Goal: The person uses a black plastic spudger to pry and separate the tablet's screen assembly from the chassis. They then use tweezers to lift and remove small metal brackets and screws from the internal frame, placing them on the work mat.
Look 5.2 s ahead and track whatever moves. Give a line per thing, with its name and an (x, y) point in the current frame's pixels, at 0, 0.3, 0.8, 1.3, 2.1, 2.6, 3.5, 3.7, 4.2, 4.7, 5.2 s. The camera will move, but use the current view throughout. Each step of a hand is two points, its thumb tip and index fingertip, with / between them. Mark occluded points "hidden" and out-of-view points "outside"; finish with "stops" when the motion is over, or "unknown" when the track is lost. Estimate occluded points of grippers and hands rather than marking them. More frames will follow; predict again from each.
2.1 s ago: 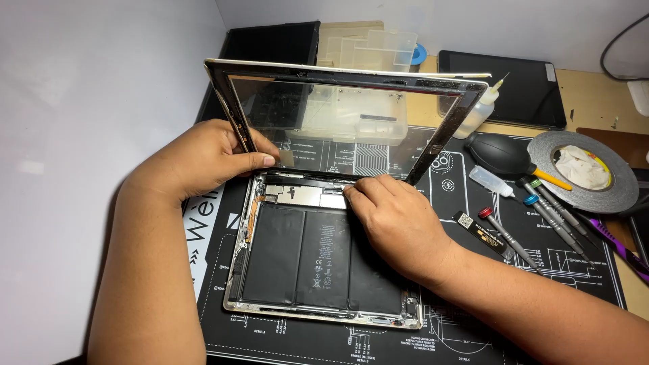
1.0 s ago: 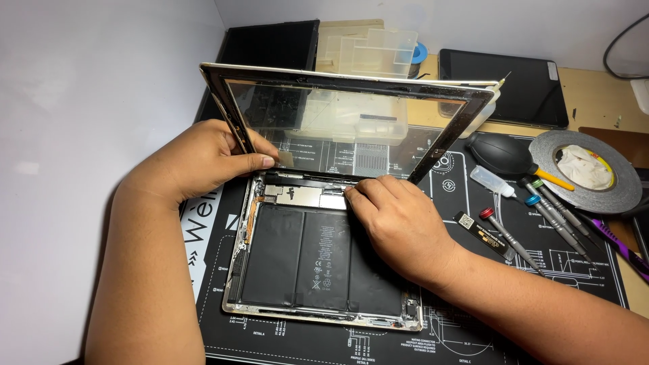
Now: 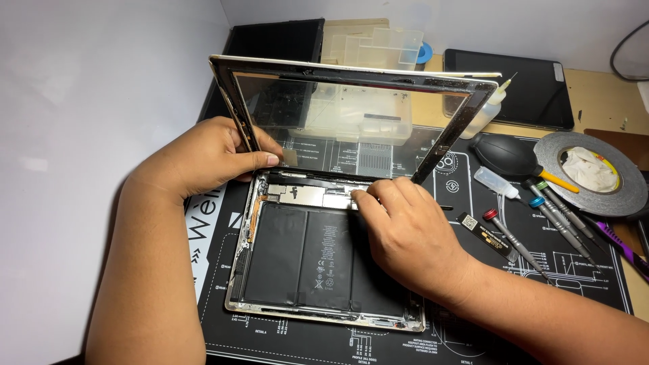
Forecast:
tablet front glass panel: (347, 122) (352, 125) (379, 138) (420, 153) (429, 155) (430, 154) (425, 151) (422, 151) (410, 141) (399, 133) (402, 134)
open tablet chassis with battery: (330, 251) (331, 253) (350, 263) (369, 276) stops
black tweezers: (444, 208) (435, 209) (409, 210) (402, 210) (404, 212) hidden hidden hidden hidden (416, 276) (400, 260)
left hand: (279, 161)/(291, 153) (282, 163)/(291, 156) (300, 169)/(314, 169) (323, 178)/(338, 177) (327, 184)/(340, 183) (330, 184)/(340, 183) (325, 183)/(338, 184) (325, 184)/(338, 182) (317, 182)/(330, 182) (309, 181)/(321, 184) (311, 183)/(325, 184)
right hand: (370, 203)/(360, 198) (359, 218)/(348, 210) (333, 260)/(333, 239) (330, 285)/(313, 243) (335, 288)/(328, 249) (349, 229)/(336, 218) (343, 224)/(331, 209) (389, 219)/(364, 208) (502, 283)/(510, 273) (385, 252)/(352, 278) (359, 243)/(327, 243)

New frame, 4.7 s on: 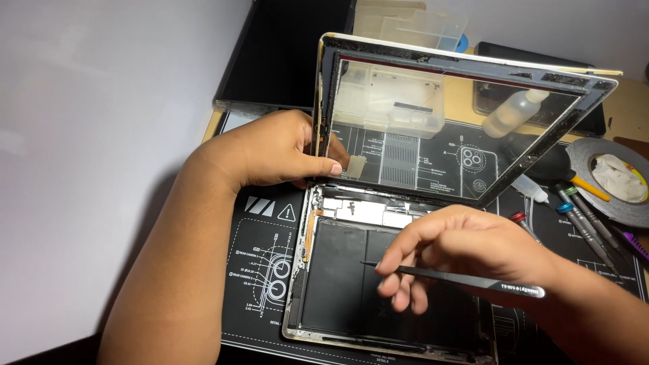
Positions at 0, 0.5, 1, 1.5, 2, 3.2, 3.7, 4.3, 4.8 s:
black tweezers: (456, 278) (440, 259) (389, 200) (378, 204) (367, 206) (367, 208) (377, 208) (359, 218) (375, 210)
right hand: (423, 250)/(385, 275) (397, 239)/(357, 237) (355, 231)/(315, 205) (344, 231)/(316, 196) (323, 218)/(297, 204) (325, 205)/(305, 244) (339, 203)/(306, 202) (320, 207)/(293, 242) (338, 200)/(313, 195)

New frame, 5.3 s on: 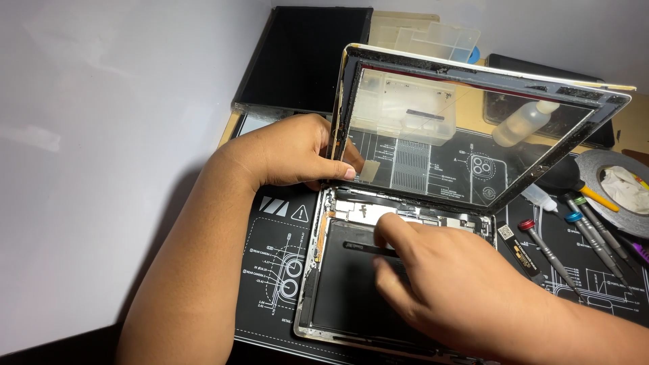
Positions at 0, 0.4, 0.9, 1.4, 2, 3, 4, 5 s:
black tweezers: (371, 249) (438, 253) (519, 230) (516, 225) hidden hidden hidden (535, 249)
flat black pry tool with QR label: (518, 249) (518, 249) (518, 249) (518, 249) hidden (330, 218) (343, 195) (366, 218)
left hand: (353, 173)/(363, 177) (355, 173)/(358, 180) (356, 171)/(367, 173) (356, 173)/(367, 172) (355, 172)/(366, 173) (354, 171)/(364, 173) (353, 172)/(362, 178) (357, 175)/(361, 162)
right hand: (377, 266)/(391, 251) (467, 270)/(483, 284) (557, 264)/(550, 263) (542, 249)/(553, 241) (537, 262)/(540, 251) (378, 224)/(337, 215) (373, 200)/(359, 193) (353, 220)/(351, 210)

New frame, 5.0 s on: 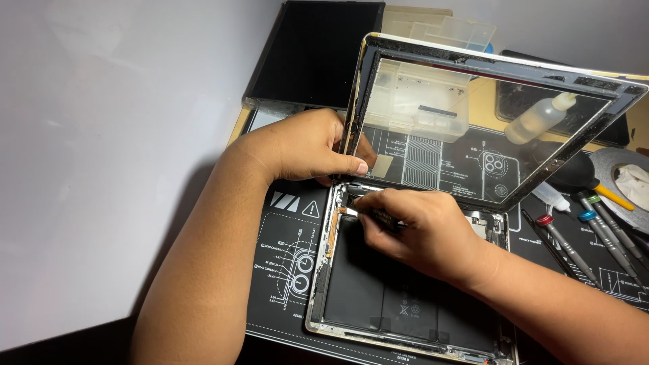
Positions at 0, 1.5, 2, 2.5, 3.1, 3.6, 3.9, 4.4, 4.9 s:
flat black pry tool with QR label: (377, 215) (361, 200) (359, 199) (356, 201) (356, 199) (354, 197) (352, 191) (378, 211) hidden
left hand: (367, 172)/(371, 159) (366, 173)/(371, 161) (365, 169)/(370, 174) stops
right hand: (363, 216)/(361, 207) (373, 215)/(368, 205) (371, 225)/(366, 204) (378, 232)/(357, 199) (368, 231)/(363, 197) (384, 234)/(363, 197) (387, 219)/(363, 192) (382, 244)/(390, 223) (408, 293)/(407, 293)

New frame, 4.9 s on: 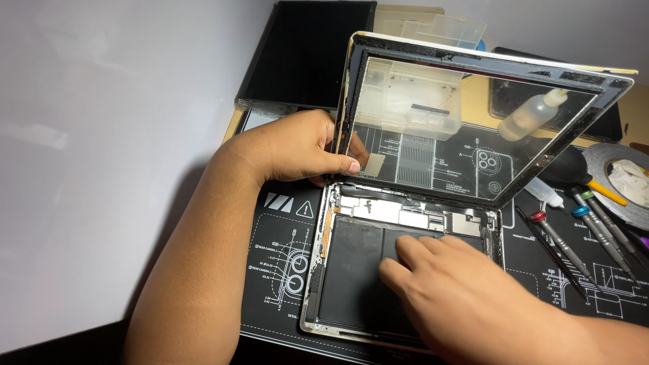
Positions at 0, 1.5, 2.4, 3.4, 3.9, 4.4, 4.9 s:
tablet front glass panel: (462, 124) (463, 125) (461, 123) (471, 126) (480, 130) stops
left hand: (359, 168)/(368, 173) (361, 170)/(369, 174) (360, 171)/(367, 172) (363, 166)/(380, 166) (368, 166)/(385, 166) stops
right hand: (407, 295)/(406, 294) (457, 254)/(474, 253) (424, 235)/(410, 208) (423, 236)/(413, 203) (421, 232)/(410, 206) (418, 222)/(409, 193) (414, 220)/(409, 194)

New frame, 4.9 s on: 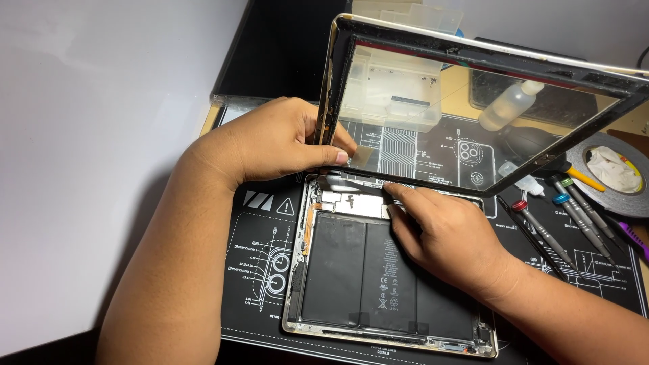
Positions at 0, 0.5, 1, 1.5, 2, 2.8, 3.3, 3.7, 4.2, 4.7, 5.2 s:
right hand: (396, 211)/(389, 185) (392, 209)/(380, 182) (391, 213)/(370, 183) (390, 206)/(379, 189) (391, 201)/(389, 194) (392, 201)/(398, 194) (392, 197)/(402, 199) (396, 197)/(400, 197) (394, 200)/(398, 199) (395, 206)/(393, 197) (395, 204)/(392, 198)

